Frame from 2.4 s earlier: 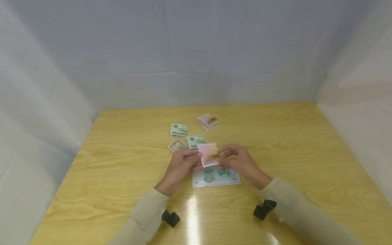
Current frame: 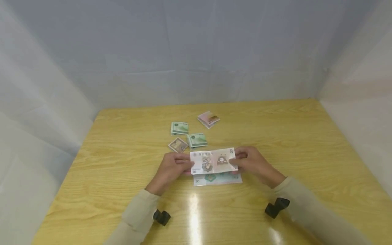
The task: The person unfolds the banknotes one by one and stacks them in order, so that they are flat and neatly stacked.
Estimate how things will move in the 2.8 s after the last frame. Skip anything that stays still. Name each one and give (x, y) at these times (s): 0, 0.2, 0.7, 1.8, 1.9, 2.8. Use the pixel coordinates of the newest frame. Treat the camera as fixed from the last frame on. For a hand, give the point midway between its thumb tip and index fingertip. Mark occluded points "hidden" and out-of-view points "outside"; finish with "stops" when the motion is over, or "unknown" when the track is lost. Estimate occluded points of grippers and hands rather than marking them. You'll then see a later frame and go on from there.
pink 20 banknote: (213, 161) (213, 161) (215, 166) (217, 172) stops
left hand: (188, 160) (188, 161) (190, 167) stops

